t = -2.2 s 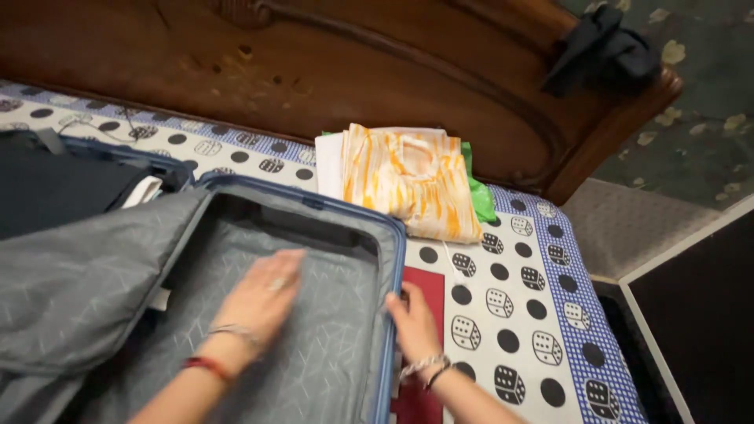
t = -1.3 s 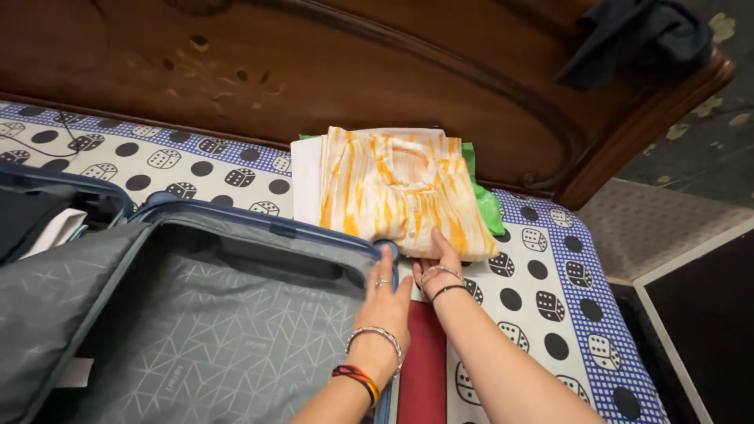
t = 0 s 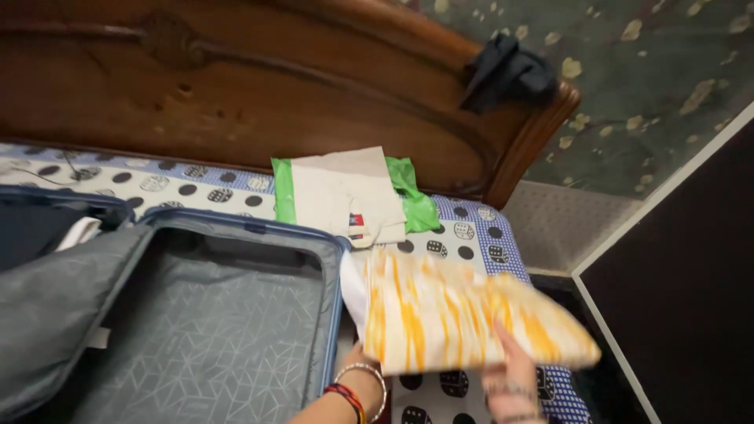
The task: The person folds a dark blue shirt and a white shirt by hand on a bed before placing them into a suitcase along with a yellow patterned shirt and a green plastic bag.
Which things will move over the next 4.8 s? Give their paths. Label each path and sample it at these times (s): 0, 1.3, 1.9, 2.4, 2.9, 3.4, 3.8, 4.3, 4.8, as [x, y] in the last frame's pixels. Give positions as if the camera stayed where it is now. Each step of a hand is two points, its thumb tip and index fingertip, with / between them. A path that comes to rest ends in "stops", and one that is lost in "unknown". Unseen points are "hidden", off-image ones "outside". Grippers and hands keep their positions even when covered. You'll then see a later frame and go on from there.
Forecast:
yellow and white patterned shirt: [462, 316] [434, 340] [492, 397] [477, 412] outside outside [511, 423] outside [511, 401]
folded white garment with drawstring: [355, 289] [337, 338] [368, 380] [362, 356] [383, 352] [466, 373] stops
left hand: [383, 367]/[386, 356] [442, 388]/[454, 350] outside/[461, 402] [408, 406]/[391, 396] [411, 414]/[385, 405] [416, 421]/[398, 377] outside/[419, 396] outside/[417, 415] [458, 376]/[441, 359]
right hand: [494, 324]/[496, 315] [450, 370]/[436, 363] outside [525, 383]/[521, 379] outside/[562, 413] outside/[531, 378] outside/[499, 388] outside/[529, 403] outside

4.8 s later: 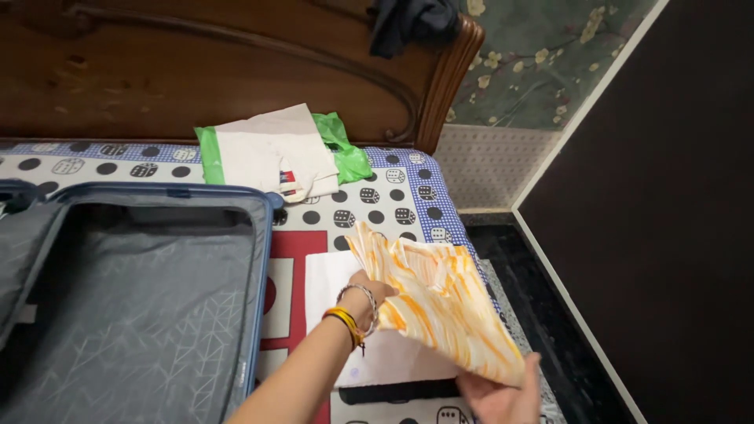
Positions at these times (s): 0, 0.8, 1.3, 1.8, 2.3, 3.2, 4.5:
yellow and white patterned shirt: [438, 304] [159, 218] [193, 300] [192, 308] stops
folded white garment with drawstring: [377, 336] [377, 336] [377, 336] [377, 336] [377, 336] [377, 336] [403, 247]
left hand: [394, 292]/[381, 283] [85, 225]/[88, 203] [125, 303]/[99, 276] [192, 281]/[174, 248] [161, 270]/[117, 254] [362, 286]/[364, 273] [387, 266]/[403, 253]
right hand: [529, 353]/[479, 343] [253, 232]/[258, 208] [249, 313]/[263, 279] [194, 286]/[196, 257] [206, 289]/[228, 249] [413, 297]/[424, 275] [446, 289]/[433, 298]

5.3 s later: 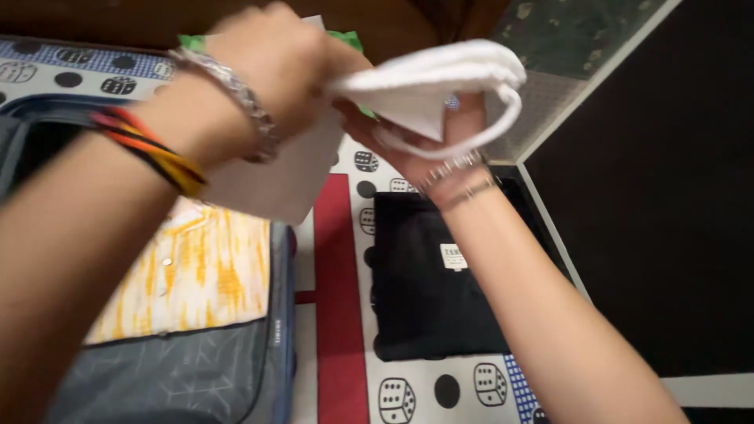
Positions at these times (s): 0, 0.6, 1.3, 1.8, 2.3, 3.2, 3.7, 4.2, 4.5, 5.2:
folded white garment with drawstring: [342, 118] [159, 246] [167, 255] [160, 250] [169, 242] [169, 255] [145, 247] stops
left hand: [326, 95]/[366, 76] [195, 334]/[202, 292] [100, 295]/[30, 308] [254, 311]/[270, 306] [8, 272]/[53, 240] [90, 258]/[69, 218] [159, 247]/[94, 213] [257, 200]/[234, 159] [358, 232]/[361, 225] [384, 300]/[393, 290]
right hand: [468, 58]/[367, 63] [229, 225]/[232, 226] [255, 247]/[261, 225] [238, 221]/[240, 221] [266, 235]/[259, 212] [196, 251]/[186, 185] [183, 254]/[230, 202] [330, 219]/[340, 183] [462, 243]/[469, 213] [490, 299]/[485, 277]

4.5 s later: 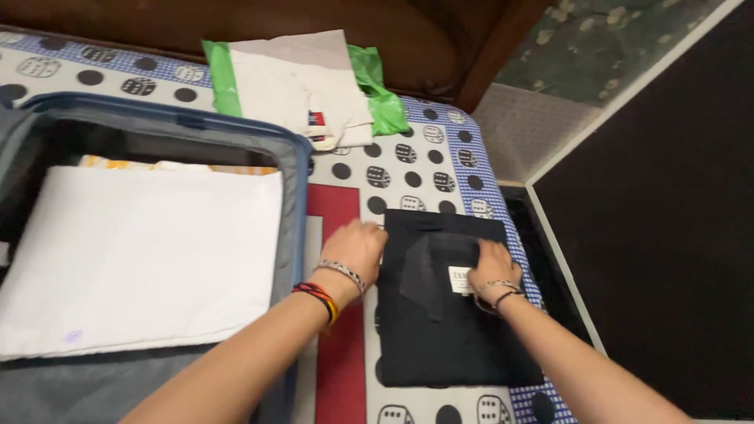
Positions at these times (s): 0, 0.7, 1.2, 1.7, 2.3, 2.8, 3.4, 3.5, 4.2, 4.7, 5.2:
dark blue collared shirt: [448, 300] [457, 308] [464, 347] [452, 296] [445, 296] [466, 293] [468, 295] [471, 297] [433, 282] [411, 281] [418, 282]
left hand: [375, 251]/[378, 243] [396, 321]/[405, 311] [394, 419]/outside [383, 290]/[351, 273] [393, 352]/[359, 329] [383, 305]/[378, 277] [420, 343]/[421, 304] [429, 345]/[425, 297] [317, 242]/[313, 233] [268, 239]/[271, 237] [275, 242]/[281, 234]
right hand: [475, 263]/[483, 234] [503, 324]/[498, 301] outside/[532, 422] [491, 267]/[502, 235] [463, 262]/[479, 216] [492, 260]/[485, 244] [502, 317]/[520, 302] [494, 310]/[504, 295] [440, 290]/[482, 273] [459, 281]/[468, 256] [538, 276]/[549, 271]

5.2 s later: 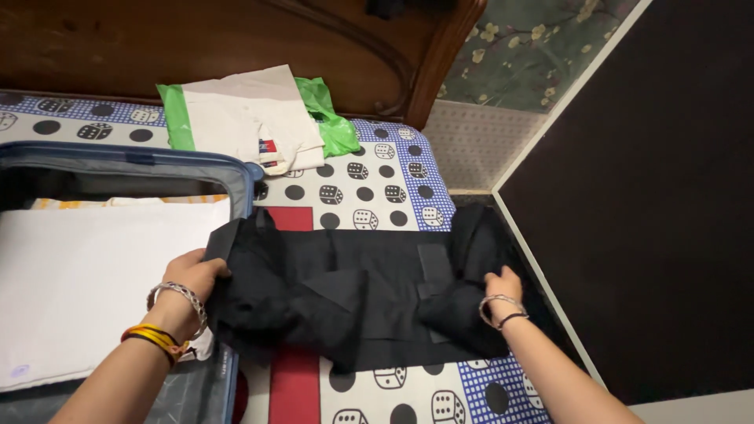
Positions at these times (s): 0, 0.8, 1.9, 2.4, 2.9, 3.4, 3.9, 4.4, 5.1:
dark blue collared shirt: [368, 292] [359, 295] [459, 291] [445, 289] [375, 303] [392, 297] [401, 304] [389, 289] [389, 289]
left hand: [225, 269]/[233, 261] [238, 269]/[241, 265] [319, 280]/[328, 266] [333, 333]/[321, 320] [324, 281]/[328, 292] [332, 306]/[309, 282] [332, 279]/[318, 245] [408, 276]/[398, 237] [423, 329]/[415, 275]
right hand: [492, 275]/[504, 269] [438, 271]/[444, 264] [598, 236]/[606, 232] [565, 219]/[571, 206] [406, 243]/[415, 231] [463, 291]/[485, 275] [464, 276]/[480, 279] [406, 274]/[407, 246] [424, 298]/[441, 265]

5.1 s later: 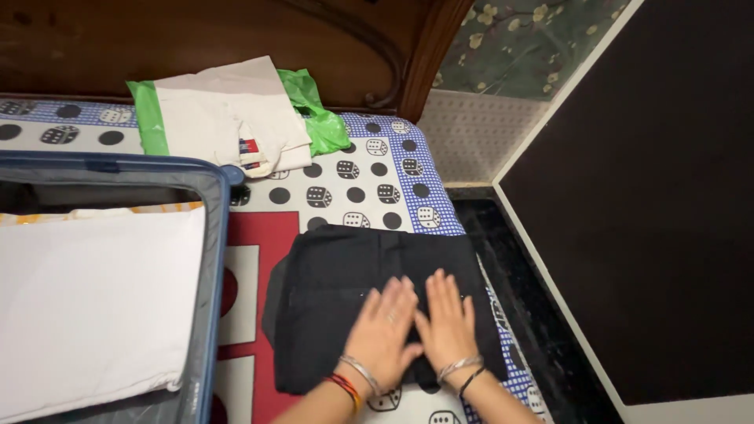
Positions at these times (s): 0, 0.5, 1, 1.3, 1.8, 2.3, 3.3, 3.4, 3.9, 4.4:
dark blue collared shirt: [377, 306] [377, 306] [349, 311] [372, 292] [60, 204] [110, 346] [85, 356] [85, 356] [85, 356] [102, 337]
left hand: [419, 352]/[410, 293] [326, 324]/[279, 294] [414, 277]/[401, 279] [377, 248]/[378, 241] outside outside outside [46, 382]/[9, 352] outside outside
right hand: [421, 316]/[439, 279] [458, 329]/[492, 305] [402, 325]/[413, 300] [425, 334]/[404, 342] [285, 174]/[269, 177] [216, 249]/[226, 235] [96, 325]/[96, 275] [93, 340]/[95, 301] [172, 302]/[181, 270] outside/[84, 384]

